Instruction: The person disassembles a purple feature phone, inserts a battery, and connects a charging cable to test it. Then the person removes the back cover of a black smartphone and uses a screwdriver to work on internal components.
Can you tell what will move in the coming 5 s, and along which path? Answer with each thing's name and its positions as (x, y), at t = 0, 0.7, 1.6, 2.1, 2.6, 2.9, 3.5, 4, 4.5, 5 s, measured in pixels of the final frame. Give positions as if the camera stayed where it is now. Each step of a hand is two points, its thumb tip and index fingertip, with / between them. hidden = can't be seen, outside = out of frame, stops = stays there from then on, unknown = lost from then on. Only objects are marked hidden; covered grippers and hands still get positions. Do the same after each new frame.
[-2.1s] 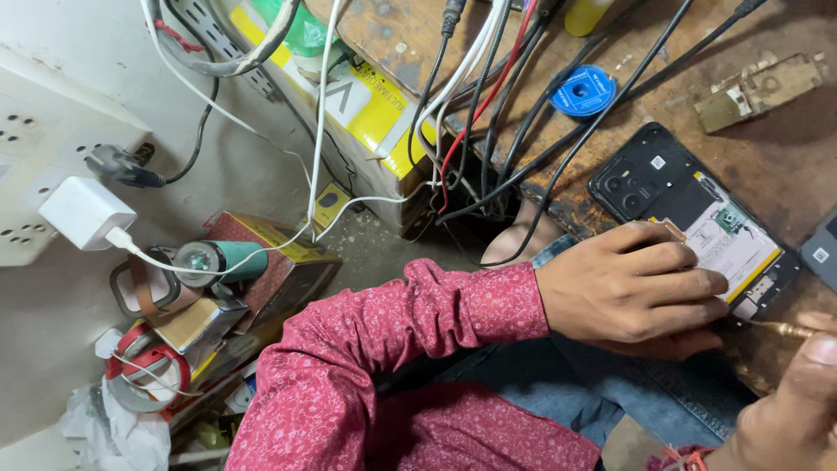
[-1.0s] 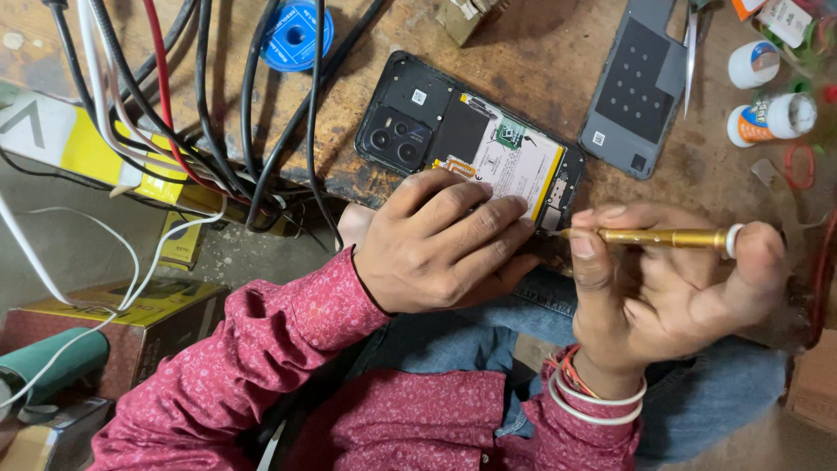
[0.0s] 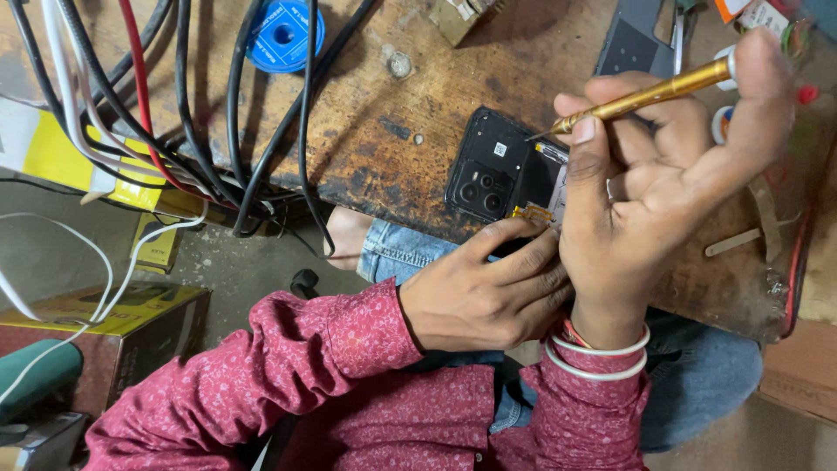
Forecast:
black smartphone with exposed battery: (539, 186) (553, 183) (552, 178) (550, 178) (548, 176) (552, 175) stops
gold precision screwdriver: (637, 101) (640, 102) (634, 107) (585, 81) (577, 82) (550, 81) (575, 65) (579, 71) (565, 93) (554, 98)
left hand: (534, 314)/(568, 275) (559, 297)/(581, 255) stops
right hand: (598, 93)/(671, 78) (588, 138)/(632, 79) (609, 130)/(612, 101) (561, 99)/(563, 73) (548, 101)/(550, 74) (540, 83)/(584, 43) (557, 91)/(588, 49) (564, 97)/(577, 67) (553, 110)/(562, 77) (543, 95)/(573, 65)

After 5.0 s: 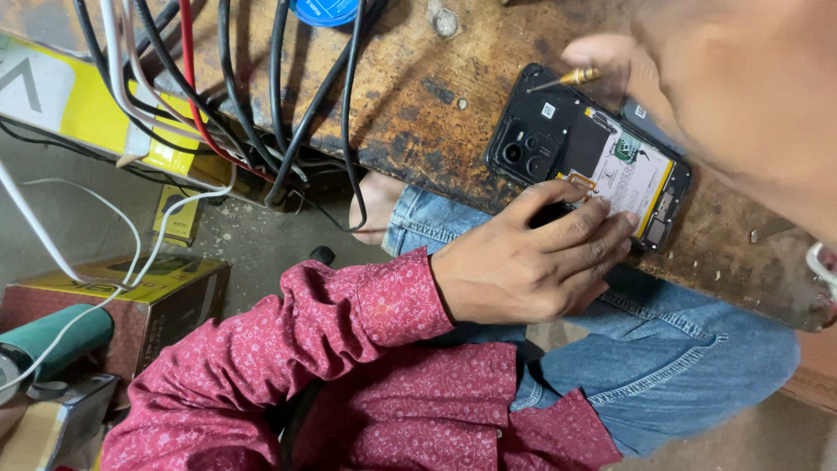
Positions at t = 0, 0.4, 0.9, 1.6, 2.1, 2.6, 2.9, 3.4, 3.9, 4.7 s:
black smartphone with exposed battery: (588, 157) (590, 158) (584, 160) (589, 161) (582, 158) (581, 158) (579, 159) (585, 158) (577, 154) (611, 174)
gold precision screwdriver: (595, 73) (610, 67) (612, 75) (634, 120) (626, 126) (636, 120) (612, 125) (622, 125) (619, 120) (749, 206)
left hand: (593, 280)/(619, 240) (596, 282)/(619, 240) (575, 272)/(617, 230) (594, 278)/(621, 241) (591, 275)/(615, 239) (589, 274)/(614, 236) (585, 272)/(610, 236) (588, 276)/(617, 231) (584, 276)/(612, 232) (562, 205)/(590, 123)
right hand: (584, 70)/(617, 39) (576, 82)/(583, 70) (583, 93)/(628, 35) (643, 140)/(630, 108) (614, 148)/(654, 123) (607, 150)/(657, 99) (617, 137)/(664, 111) (618, 139)/(670, 109) (613, 146)/(645, 99) (671, 215)/(730, 220)

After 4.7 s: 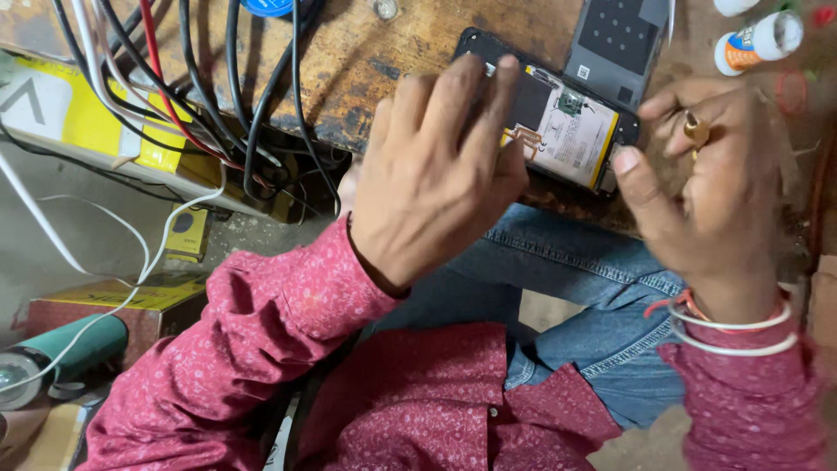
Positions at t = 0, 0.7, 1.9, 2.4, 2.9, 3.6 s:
black smartphone with exposed battery: (534, 113) (551, 125) (562, 124) (548, 118) (538, 111) (535, 119)
gold precision screwdriver: (696, 131) (626, 187) (620, 186) (550, 190) (543, 184) (532, 191)
left hand: (500, 153)/(499, 65) (487, 126)/(467, 29) (473, 136)/(486, 54) (473, 166)/(502, 35) (470, 167)/(494, 26) (470, 168)/(489, 43)
right hand: (622, 153)/(683, 150) (562, 184)/(637, 172) (588, 199)/(632, 176) (551, 201)/(559, 171) (550, 198)/(555, 172) (535, 220)/(536, 181)

